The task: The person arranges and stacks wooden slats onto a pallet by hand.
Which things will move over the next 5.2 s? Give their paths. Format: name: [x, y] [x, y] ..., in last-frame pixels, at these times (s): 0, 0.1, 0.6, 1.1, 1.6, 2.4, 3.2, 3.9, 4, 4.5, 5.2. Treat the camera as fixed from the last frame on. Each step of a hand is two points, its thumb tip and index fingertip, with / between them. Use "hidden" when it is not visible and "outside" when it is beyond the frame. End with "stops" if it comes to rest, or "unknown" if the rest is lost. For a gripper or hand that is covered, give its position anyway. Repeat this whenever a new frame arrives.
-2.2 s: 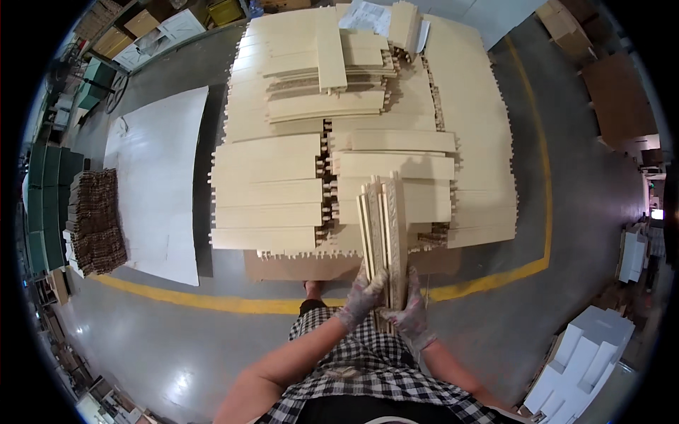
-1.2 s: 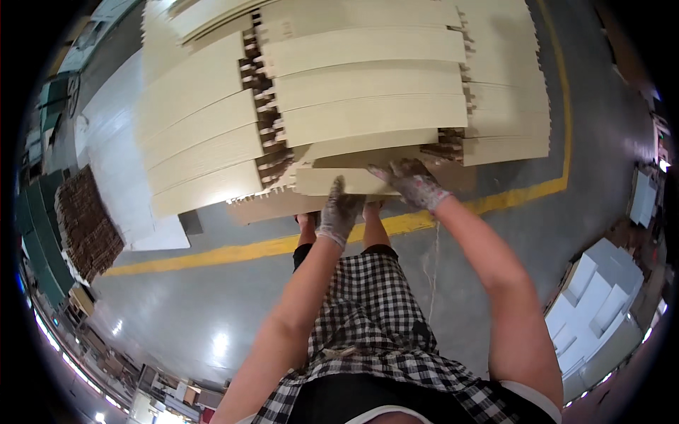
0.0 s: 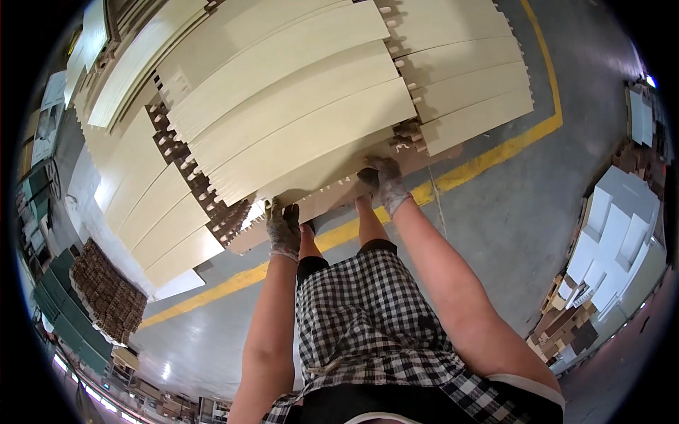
thin stack of wooden slats: [93, 32] [93, 32] [93, 32] [93, 32] [93, 32] outside outside stops
thick bundle of wooden slats: [132, 49] [132, 49] [132, 49] [132, 49] [132, 49] [132, 49] [132, 49] [132, 49] [132, 49] [149, 51] [151, 42]
left hand: [273, 199]/[272, 194] [275, 200]/[272, 194] [283, 200]/[278, 192] [310, 256]/[312, 239] [104, 62]/[117, 58] [150, 140]/[132, 129] [155, 142]/[140, 133] [152, 136]/[123, 130] [143, 127]/[108, 129] [135, 109]/[106, 97] [119, 103]/[85, 91]
right hand: [366, 158]/[368, 152] [366, 156]/[370, 148] [375, 149]/[374, 145] [383, 189]/[378, 183] [170, 13]/[185, 4] outside [139, 18]/outside outside [232, 8]/outside [235, 15]/outside outside

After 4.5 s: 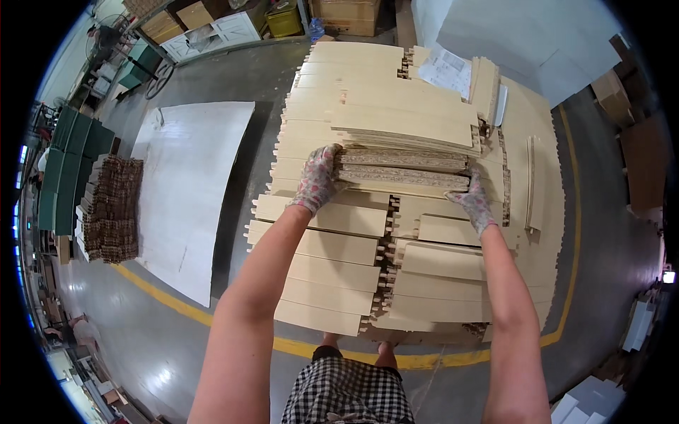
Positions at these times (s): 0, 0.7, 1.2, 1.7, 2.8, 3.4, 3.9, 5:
thick bundle of wooden slats: [401, 170] [421, 178] [434, 202] [461, 316] [406, 324] [411, 319] [413, 319] [426, 329]
left hand: [346, 181]/[338, 148] [366, 183]/[365, 146] [389, 216]/[414, 198] [379, 385]/[363, 336] [359, 321]/[351, 305] [361, 325]/[367, 313] [374, 332]/[375, 313] [331, 176]/[314, 159]
right hand: [444, 194]/[467, 167] [468, 199]/[490, 167] [470, 206]/[448, 204] [468, 321]/[461, 310] [405, 325]/[406, 319] [431, 321]/[433, 318] [442, 322]/[437, 316] [446, 181]/[461, 169]

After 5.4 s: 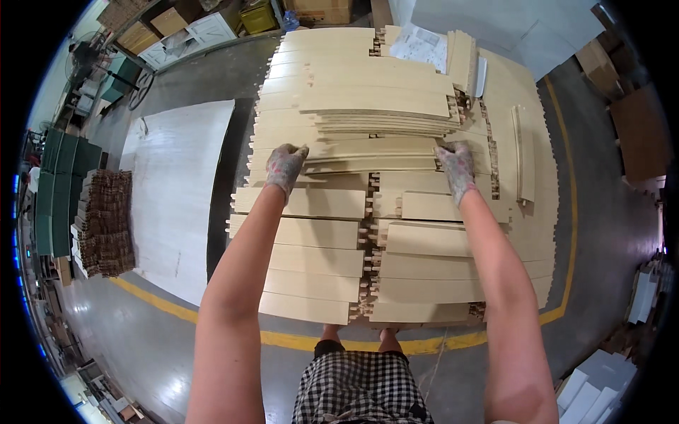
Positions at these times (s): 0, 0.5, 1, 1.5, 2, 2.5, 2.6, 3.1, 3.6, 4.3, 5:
bundle of wooden slats: [371, 156] [372, 157] [377, 103] [388, 115] [405, 345] [399, 313] [400, 309] [413, 301] [420, 303] [414, 313] hidden
notched wooden slat: hidden hidden hidden hidden hidden hidden hidden [426, 284] [426, 284] [426, 289] [419, 302]
left hand: [304, 150]/[298, 153] [313, 160]/[307, 157] [301, 98]/[294, 98] [310, 116]/[300, 111] [347, 358]/[335, 330] [345, 325]/[337, 309] [344, 317]/[339, 305] [351, 299]/[358, 294] [364, 308]/[368, 304] [384, 311]/[392, 306] [382, 310]/[388, 305]
right hand: [433, 151]/[441, 150] [430, 161]/[434, 156] [450, 108]/[455, 105] [461, 120]/[461, 113] [469, 343]/[473, 323] [449, 308]/[449, 301] [449, 303]/[448, 297] [447, 299]/[444, 296] [445, 315]/[456, 300] [447, 296]/[444, 276] [428, 323]/[431, 304]

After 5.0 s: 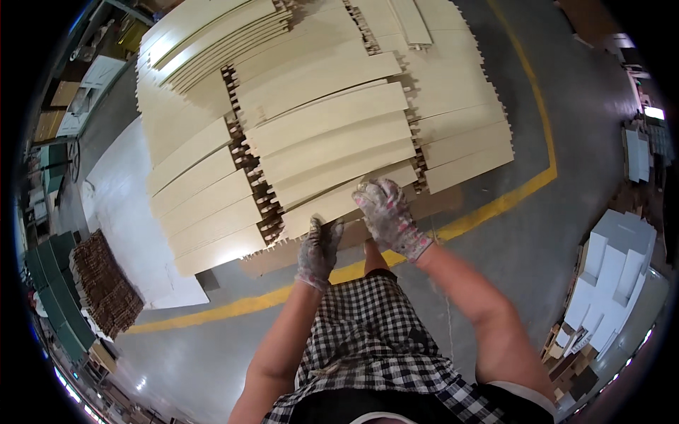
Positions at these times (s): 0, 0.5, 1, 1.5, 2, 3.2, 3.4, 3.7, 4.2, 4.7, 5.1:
notched wooden slat: [331, 79] [331, 79] [331, 79] [320, 88] [313, 99] [333, 169] [367, 248] [349, 235] [351, 219] [358, 211] [361, 212]
left hand: [315, 223]/[324, 216] [328, 217]/[332, 210] [332, 212]/[342, 209] [335, 218]/[351, 212] [344, 226]/[359, 216] [288, 254]/[324, 231] [298, 280]/[311, 263] [293, 259]/[297, 257] [290, 242]/[294, 239] [307, 236]/[300, 226] [303, 237]/[300, 223]
right hand: [367, 219]/[357, 196] [351, 169]/[339, 140] [336, 145]/[313, 105] [335, 92]/[314, 76] [349, 105]/[308, 78] [367, 172]/[315, 152] [369, 252]/[335, 239] [344, 239]/[320, 231] [335, 235]/[322, 222] [382, 219]/[386, 211] [384, 201]/[386, 200]

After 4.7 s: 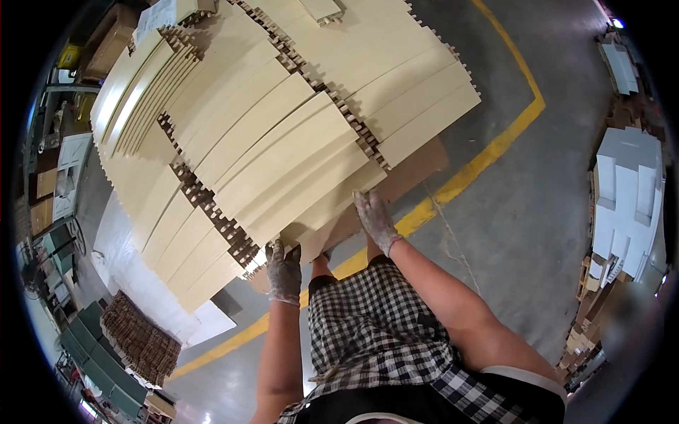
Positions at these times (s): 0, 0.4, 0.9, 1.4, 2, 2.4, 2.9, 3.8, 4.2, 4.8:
small bunch of wooden slats: hidden hidden [310, 195] [313, 206] [324, 213] [327, 211] [330, 207] [328, 210] [329, 206] [333, 198]
left hand: [289, 245]/[281, 236] [285, 246]/[279, 234] [288, 260]/[273, 253] [281, 257]/[260, 250] [287, 260]/[269, 254] [291, 260]/[274, 252] [277, 241]/[288, 230] [294, 240]/[309, 231] [301, 237]/[313, 228] [308, 235]/[320, 224]
right hand: [360, 206]/[364, 196] [355, 187]/[359, 185] [347, 207]/[347, 184] [362, 191]/[375, 159] [374, 201]/[382, 176] [380, 196]/[390, 174] [407, 139]/[403, 145] [304, 172]/[279, 143] [326, 182]/[295, 161] [311, 150]/[277, 129]

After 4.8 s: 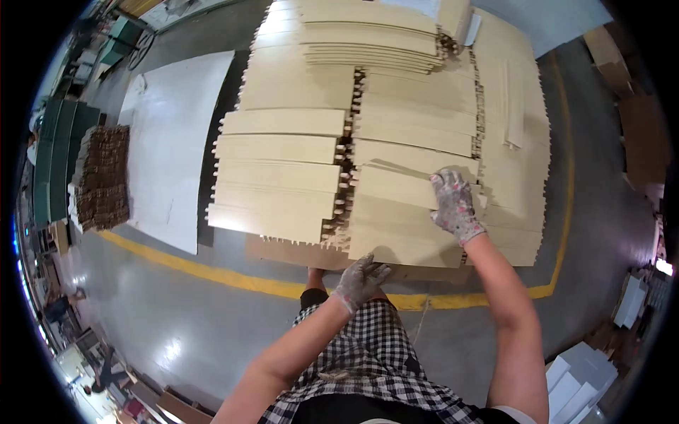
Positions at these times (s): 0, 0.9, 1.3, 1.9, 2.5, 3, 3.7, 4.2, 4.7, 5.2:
small bunch of wooden slats: [405, 246] [380, 227] [385, 266] [376, 280] [306, 256] [306, 225] [315, 223] [313, 223] [309, 225] [308, 227]
few notched wooden slats: hidden [415, 160] [411, 160] [411, 207] [377, 305] [360, 305] [368, 304] stops
left hand: [368, 254]/[378, 254] [402, 247]/[399, 226] [386, 283]/[398, 268] [377, 300]/[386, 284] [297, 250]/[298, 244] [302, 219]/[299, 220] [320, 227]/[302, 232] [320, 224]/[305, 227] stops
right hand: [436, 210]/[433, 178] [413, 248]/[409, 203] [428, 179]/[414, 147] [428, 242]/[426, 195] [391, 330]/[391, 299] [375, 328]/[374, 298] [381, 324]/[383, 296] stops

